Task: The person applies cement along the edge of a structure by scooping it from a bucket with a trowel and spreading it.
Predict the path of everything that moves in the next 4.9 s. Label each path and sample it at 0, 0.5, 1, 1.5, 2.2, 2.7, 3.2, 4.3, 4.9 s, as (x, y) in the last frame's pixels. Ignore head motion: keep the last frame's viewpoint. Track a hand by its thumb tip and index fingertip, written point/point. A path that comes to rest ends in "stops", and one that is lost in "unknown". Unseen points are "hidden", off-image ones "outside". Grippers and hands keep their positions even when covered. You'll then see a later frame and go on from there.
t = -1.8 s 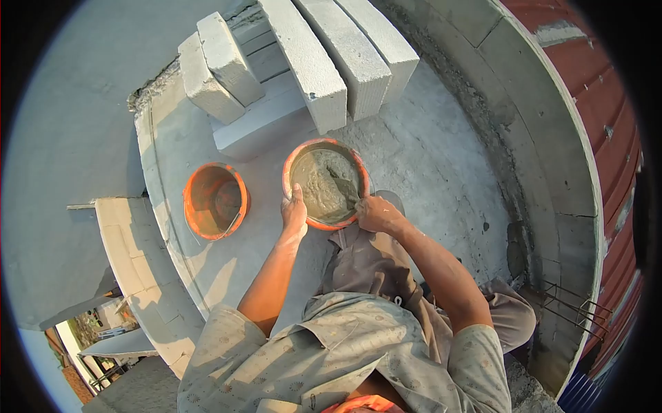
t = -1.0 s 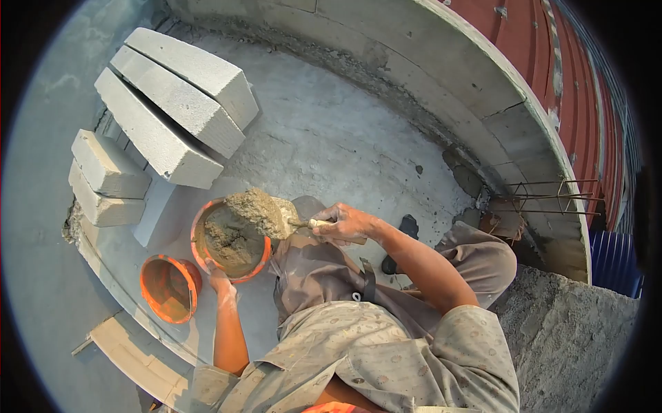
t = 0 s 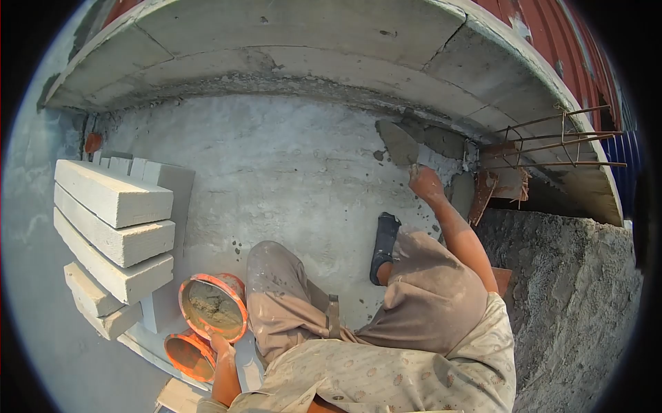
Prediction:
orange bucket of mortar: (214, 308) (212, 308) (216, 307) (213, 290) stops
metal trowel with wooden handle: (403, 151) (454, 166) (383, 154) (198, 263) (234, 257) (389, 125) (408, 151) (251, 216) (223, 296)
left hand: (204, 326)/(216, 326) (204, 326)/(214, 326) (192, 325)/(203, 312) (173, 303)/(181, 301) (170, 301)/(176, 291) (172, 303)/(177, 293) (175, 303)/(183, 293) (174, 304)/(182, 297) (174, 297)/(184, 292)
right hand: (411, 169)/(415, 174) (450, 176)/(446, 185) (397, 172)/(402, 181) (228, 262)/(223, 253) (267, 258)/(270, 250) (398, 147)/(403, 137) (409, 167)/(412, 174) (287, 222)/(290, 216) (233, 302)/(240, 299)

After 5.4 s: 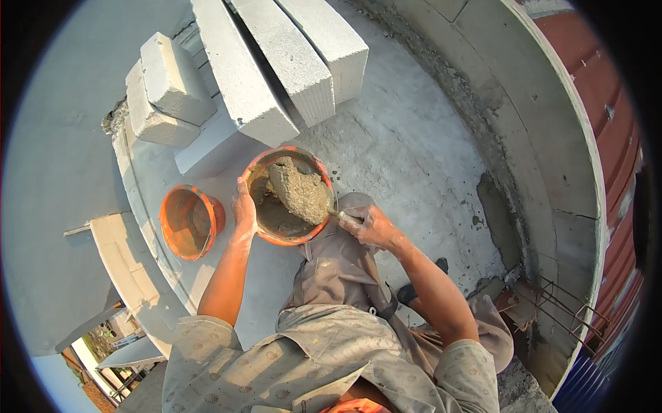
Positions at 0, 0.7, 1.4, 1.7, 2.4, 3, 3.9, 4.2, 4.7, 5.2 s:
orange bucket of mortar: (289, 196) (265, 204) (264, 203) (261, 202) (297, 192) stops
metal trowel with wooden handle: (313, 201) (495, 184) (483, 208) (473, 174) (358, 176) (305, 215) (479, 160) (467, 141) (480, 172) (489, 210)
left hand: (237, 179)/(249, 178) (227, 184)/(236, 189) (229, 185)/(238, 187) (229, 183)/(239, 185) (255, 168)/(261, 168) (263, 163)/(263, 163) (260, 161)/(265, 163) (259, 157)/(267, 154) (256, 161)/(264, 158) (264, 160)/(275, 154)
right hand: (342, 223)/(342, 217) (491, 198)/(497, 195) (479, 217)/(472, 222) (468, 187)/(464, 193) (392, 204)/(396, 192) (324, 227)/(331, 225) (481, 170)/(486, 169) (470, 159)/(470, 163) (479, 189)/(474, 193) (486, 225)/(483, 232)

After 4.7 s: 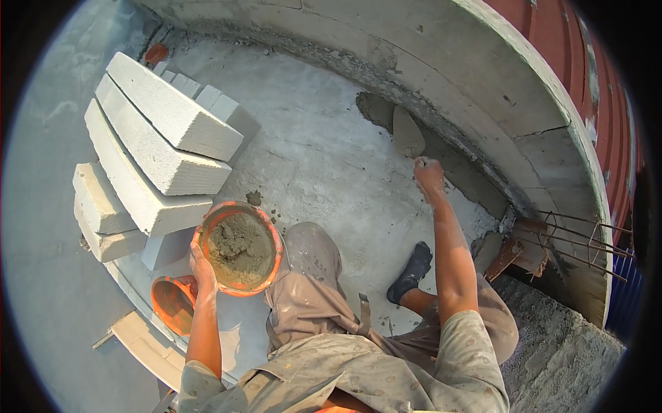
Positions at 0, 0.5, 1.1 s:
metal trowel with wooden handle: (411, 141) (444, 173) (252, 219)
right hand: (417, 160)/(415, 167) (446, 190)/(449, 198) (281, 229)/(286, 223)

